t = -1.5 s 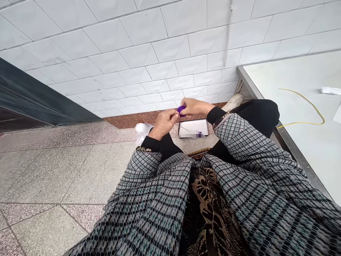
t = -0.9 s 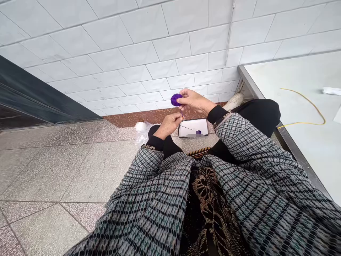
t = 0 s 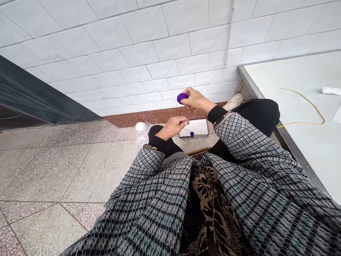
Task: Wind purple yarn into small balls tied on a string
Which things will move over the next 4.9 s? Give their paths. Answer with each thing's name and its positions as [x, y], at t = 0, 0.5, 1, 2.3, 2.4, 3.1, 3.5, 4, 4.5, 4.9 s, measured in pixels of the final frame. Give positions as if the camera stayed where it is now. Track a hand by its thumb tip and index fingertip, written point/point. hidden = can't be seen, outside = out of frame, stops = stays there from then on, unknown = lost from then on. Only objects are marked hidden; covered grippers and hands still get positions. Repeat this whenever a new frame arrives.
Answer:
large purple yarn ball: [182, 98] [177, 96] [182, 118] [178, 102] [179, 102] [179, 101] [180, 119] [182, 102] [178, 98] [178, 118]
left hand: [187, 122]/[187, 126] [179, 115]/[180, 118] [174, 112]/[175, 115] [188, 122]/[187, 126] [187, 121]/[186, 126] [186, 120]/[186, 124] [173, 111]/[175, 113] [187, 123]/[186, 126] [180, 118]/[181, 121] [172, 113]/[174, 116]
right hand: [181, 102]/[183, 95] [176, 99]/[176, 96] [185, 122]/[180, 118] [179, 105]/[178, 99] [179, 105]/[178, 100] [178, 103]/[180, 97] [183, 123]/[178, 118] [182, 108]/[184, 100] [176, 101]/[178, 97] [180, 123]/[177, 116]

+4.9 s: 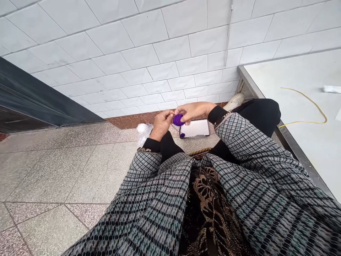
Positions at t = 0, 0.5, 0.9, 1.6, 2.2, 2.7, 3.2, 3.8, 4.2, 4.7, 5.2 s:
large purple yarn ball: [178, 119] [183, 122] [179, 104] [178, 109] [177, 111] [182, 111] [178, 98] [180, 106] [186, 121] [180, 105] [185, 122]
left hand: [173, 115]/[175, 117] [175, 116]/[177, 119] [186, 124]/[185, 129] [182, 119]/[183, 122] [174, 113]/[177, 115] [177, 115]/[179, 118] [185, 117]/[185, 121] [184, 118]/[185, 122] [178, 115]/[180, 119] [186, 120]/[186, 124] [178, 111]/[178, 115]
right hand: [181, 124]/[177, 117] [187, 126]/[181, 120] [179, 107]/[180, 102] [178, 112]/[177, 107] [179, 115]/[176, 109] [181, 115]/[182, 109] [178, 100]/[178, 97] [180, 106]/[179, 103] [187, 123]/[184, 120] [179, 105]/[180, 102] [187, 123]/[183, 118]

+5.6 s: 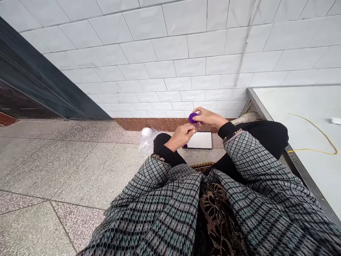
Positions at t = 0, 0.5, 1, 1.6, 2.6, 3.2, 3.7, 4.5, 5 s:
large purple yarn ball: [193, 118] [191, 124] [191, 130] [191, 115] [193, 112] [193, 123] [193, 111] [192, 111] [192, 107]
left hand: [195, 130]/[194, 135] [187, 123]/[187, 126] [183, 124]/[183, 126] [190, 126]/[190, 130] [189, 113]/[189, 116] [189, 116]/[188, 121] [197, 127]/[193, 132] [195, 130]/[193, 135] [189, 125]/[188, 129]
right hand: [192, 120]/[192, 115] [191, 126]/[188, 123] [193, 134]/[189, 129] [189, 118]/[191, 112] [192, 115]/[192, 109] [193, 125]/[191, 121] [193, 113]/[194, 108] [191, 112]/[193, 107] [191, 109]/[192, 104]

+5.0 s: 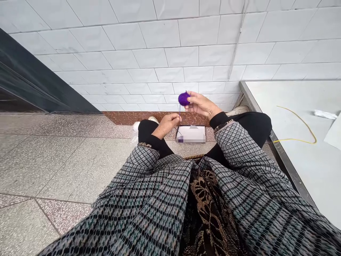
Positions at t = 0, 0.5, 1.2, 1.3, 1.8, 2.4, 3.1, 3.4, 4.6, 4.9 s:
large purple yarn ball: [184, 99] [182, 122] [183, 125] [182, 118] [183, 123] [184, 108] [184, 105] [182, 122] [178, 119] [178, 111]
left hand: [181, 118]/[180, 122] [175, 113]/[175, 116] [176, 115]/[175, 119] [178, 118]/[177, 121] [179, 117]/[178, 120] [187, 126]/[184, 131] [187, 126]/[185, 130] [176, 115]/[176, 119] [174, 112]/[176, 114] [177, 113]/[177, 115]
right hand: [183, 101]/[184, 95] [185, 124]/[179, 119] [185, 128]/[179, 122] [183, 120]/[179, 114] [185, 128]/[181, 123] [182, 110]/[185, 104] [183, 106]/[185, 101] [184, 126]/[180, 120] [181, 124]/[177, 119] [179, 114]/[178, 110]

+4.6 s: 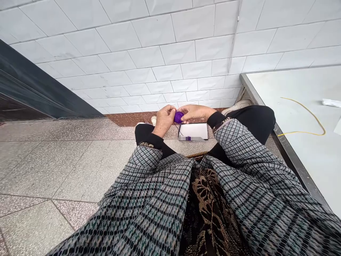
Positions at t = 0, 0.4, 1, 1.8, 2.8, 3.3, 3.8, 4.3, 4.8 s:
large purple yarn ball: [178, 117] [178, 109] [181, 102] [181, 101] [182, 122] [182, 117] [183, 108] [180, 119] [185, 104]
left hand: [174, 110]/[176, 112] [177, 111]/[178, 113] [182, 119]/[187, 110] [182, 118]/[183, 121] [176, 116]/[177, 119] [177, 115]/[178, 118] [184, 123]/[184, 127] [175, 114]/[176, 115] [184, 121]/[184, 125]
right hand: [182, 122]/[178, 117] [179, 112]/[178, 109] [180, 103]/[182, 100] [182, 104]/[181, 101] [182, 123]/[179, 119] [182, 120]/[181, 114] [181, 109]/[184, 104] [181, 122]/[178, 118] [183, 106]/[185, 103]

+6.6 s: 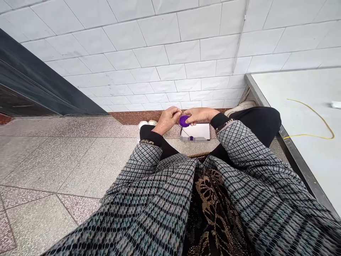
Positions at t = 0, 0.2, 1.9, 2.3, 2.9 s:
large purple yarn ball: [184, 121] [182, 108] [184, 121] [185, 103] [185, 103]
left hand: [179, 113]/[180, 115] [181, 114]/[183, 116] [177, 115]/[178, 118] [190, 127]/[188, 131] [189, 126]/[188, 129]
right hand: [186, 124]/[183, 120] [182, 111]/[182, 108] [187, 123]/[183, 119] [185, 105]/[186, 100] [184, 105]/[186, 102]

